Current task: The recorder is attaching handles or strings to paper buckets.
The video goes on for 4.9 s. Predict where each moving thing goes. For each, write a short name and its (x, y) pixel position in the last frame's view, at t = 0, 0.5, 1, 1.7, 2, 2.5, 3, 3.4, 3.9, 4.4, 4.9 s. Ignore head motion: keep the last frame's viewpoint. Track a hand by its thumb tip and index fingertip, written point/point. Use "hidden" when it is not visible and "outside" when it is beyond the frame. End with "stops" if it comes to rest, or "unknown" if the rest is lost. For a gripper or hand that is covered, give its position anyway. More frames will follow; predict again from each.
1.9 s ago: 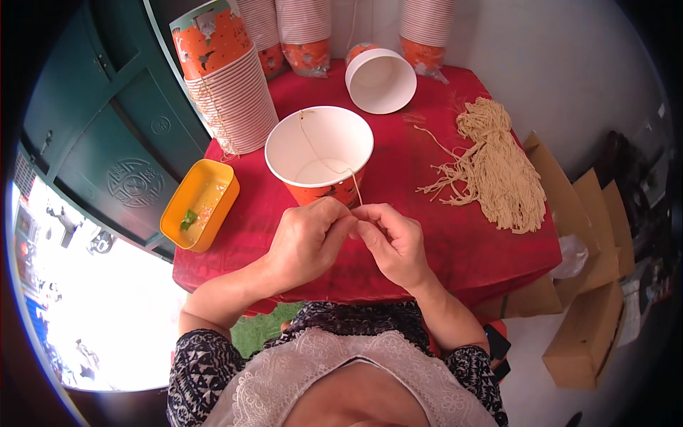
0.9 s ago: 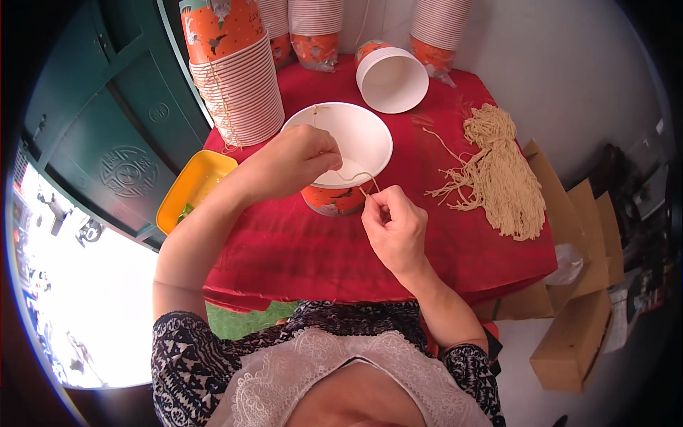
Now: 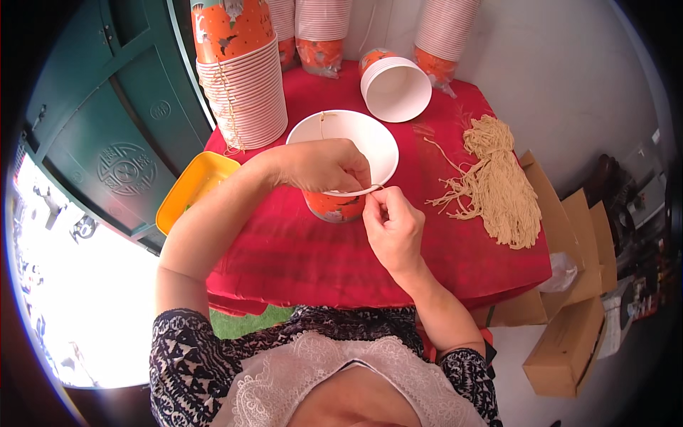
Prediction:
orange Halloween paper bucket: (343, 162) (342, 163) (346, 163) (351, 132) (352, 145) (355, 151) (348, 153) stops
tan twine string: (368, 189) (373, 181) (380, 170) (347, 133) (339, 150) (349, 169) (341, 172) (344, 172) (344, 205) stops
left hand: (355, 190)/(358, 191) (353, 184)/(348, 186) (348, 180)/(343, 184) (349, 184)/(348, 181) (353, 193)/(352, 192) (365, 200)/(361, 201) (364, 197)/(360, 203) (369, 206)/(369, 199) (368, 196)/(363, 200) stops
right hand: (369, 196)/(379, 205) (373, 204)/(381, 199) (384, 193)/(386, 182) (378, 184)/(384, 191) (383, 193)/(385, 197) (385, 200)/(383, 201) (383, 196)/(378, 191) (369, 202)/(360, 192) (378, 192)/(376, 185) (375, 191)/(370, 188) (374, 192)/(373, 193)

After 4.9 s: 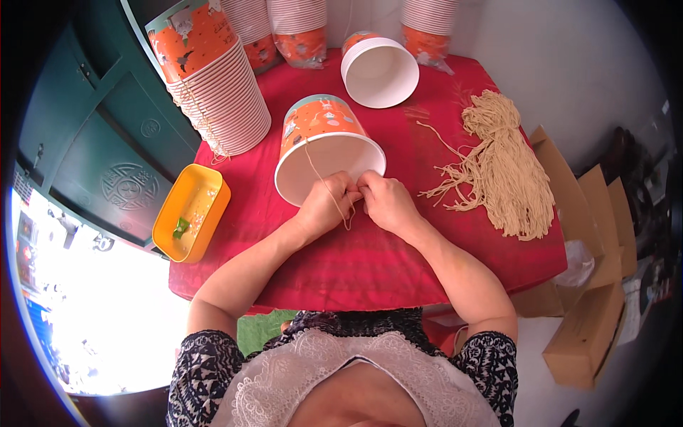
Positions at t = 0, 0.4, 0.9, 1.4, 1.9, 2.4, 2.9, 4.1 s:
tan twine string: (334, 200) (335, 198) (337, 197) (339, 198) (343, 190) (341, 192) (340, 197) (329, 181)
left hand: (360, 192)/(352, 197) (359, 194)/(351, 194) (354, 193)/(347, 194) (351, 197)/(351, 189) (348, 190)/(350, 183) (348, 188)/(342, 184) (351, 192)/(343, 187) (344, 183)/(343, 194)
right hand: (364, 186)/(364, 187) (367, 189)/(367, 187) (363, 191)/(365, 192) (360, 187)/(361, 182) (363, 186)/(359, 179) (365, 184)/(360, 175) (362, 189)/(359, 183) (361, 205)/(363, 206)

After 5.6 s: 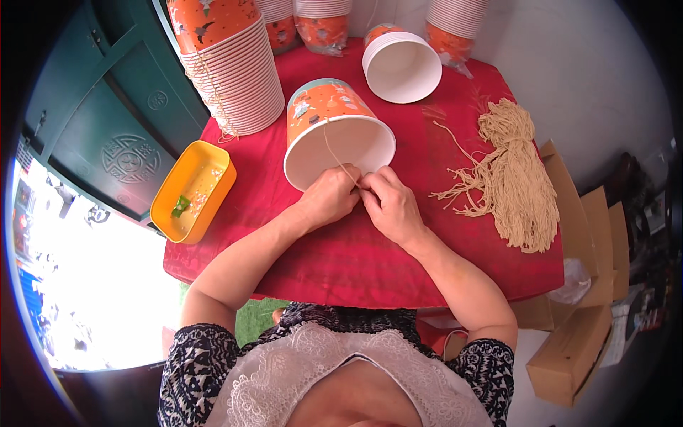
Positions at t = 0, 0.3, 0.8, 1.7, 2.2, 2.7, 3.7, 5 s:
tan twine string: (345, 169) (339, 157) (345, 196) (345, 198) (346, 199) (345, 196) stops
left hand: (357, 192)/(357, 183) (354, 189)/(354, 184) (364, 181)/(362, 183) (368, 175)/(366, 178) (368, 177)/(367, 178) (366, 176)/(367, 178) (361, 182)/(360, 180) (361, 182)/(359, 180)
right hand: (366, 192)/(366, 187) (382, 183)/(382, 185) (385, 176)/(388, 181) (382, 185)/(379, 178) (374, 188)/(375, 175) (374, 181)/(376, 176) (372, 176)/(377, 179) (372, 179)/(371, 181)

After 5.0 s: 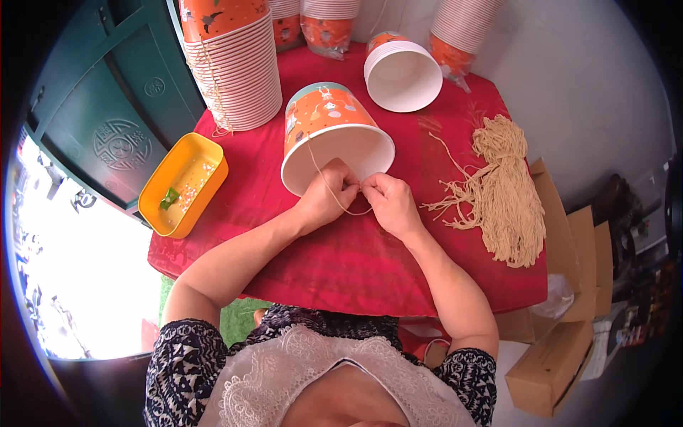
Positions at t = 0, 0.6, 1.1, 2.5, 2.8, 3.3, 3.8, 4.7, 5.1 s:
orange Halloween paper bucket: (335, 136) (334, 135) (331, 135) (345, 131) (395, 111) (415, 113) (435, 139) (398, 97) (413, 102)
tan twine string: (335, 199) (335, 199) (336, 196) (346, 207) (376, 186) (409, 226) (413, 236) (441, 181) (451, 158)
left hand: (354, 188)/(352, 186) (354, 190)/(353, 188) (349, 184)/(347, 186) (351, 180)/(348, 180) (359, 185)/(353, 194) (340, 165)/(343, 122) (388, 187)/(401, 129) (347, 100)/(385, 98) (377, 105)/(401, 107)
right hand: (365, 185)/(364, 187) (365, 184)/(364, 187) (373, 194)/(367, 188) (384, 162)/(384, 175) (416, 151)/(407, 167) (416, 154)/(405, 167) (385, 186)/(380, 174) (385, 178)/(400, 156) (392, 169)/(408, 175)

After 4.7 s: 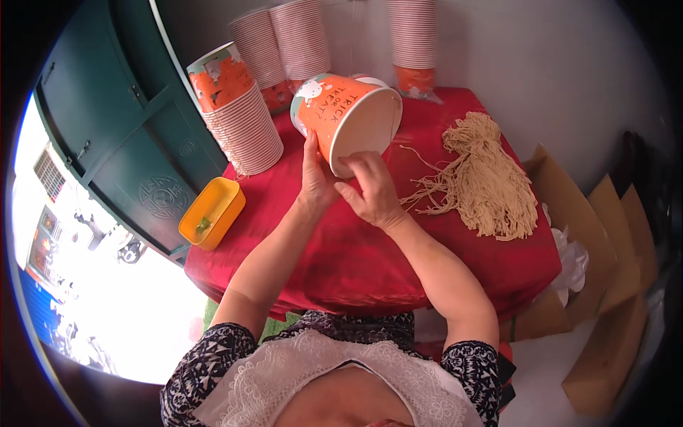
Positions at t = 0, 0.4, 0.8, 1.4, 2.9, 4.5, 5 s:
orange Halloween paper bucket: (346, 121) (361, 122) (357, 112) (350, 125) (137, 108) (214, 56) (220, 68)
tan twine string: (397, 175) (403, 155) (397, 141) (376, 189) (164, 150) (222, 112) (225, 120)
left hand: (307, 131)/(340, 125) (330, 130)/(357, 129) (343, 122)/(351, 119) (323, 128)/(345, 127) (137, 110)/(124, 127) (225, 56)/(180, 69) (232, 70)/(187, 77)
right hand: (342, 178)/(348, 159) (353, 174)/(363, 174) (363, 170)/(371, 174) (401, 131)/(415, 125) (356, 192)/(354, 187) (367, 203)/(366, 201) (367, 205)/(367, 203)

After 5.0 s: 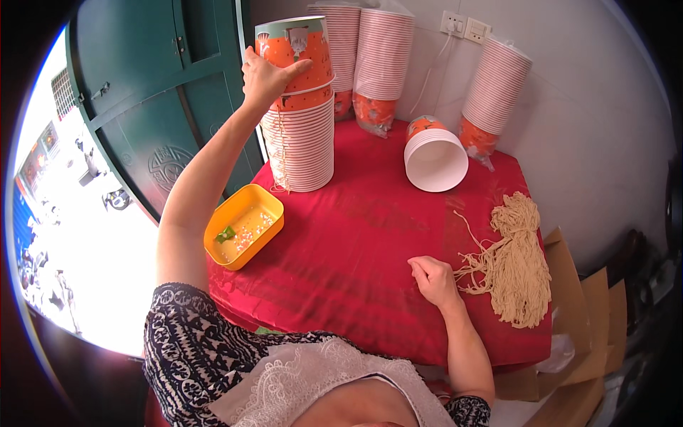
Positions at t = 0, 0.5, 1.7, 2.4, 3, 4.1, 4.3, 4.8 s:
orange Halloween paper bucket: (293, 56) (295, 63) (290, 75) (290, 71) stops
orange Halloween paper bucket: (437, 161) (437, 161) (437, 161) (437, 161) (437, 161) (416, 168) (419, 177) (424, 221)
left hand: (309, 65)/(248, 50) (309, 73)/(251, 57) (342, 13)/outside (329, 33)/(311, 34) (418, 145)/(418, 134) (392, 148)/(395, 140) (392, 160)/(393, 148) (398, 253)/(394, 238)
right hand: (413, 264)/(412, 261) (414, 264)/(413, 261) (414, 264)/(413, 261) (416, 264)/(415, 262) (408, 263)/(408, 262) (410, 262)/(410, 264) (410, 262)/(409, 261) (398, 266)/(406, 254)

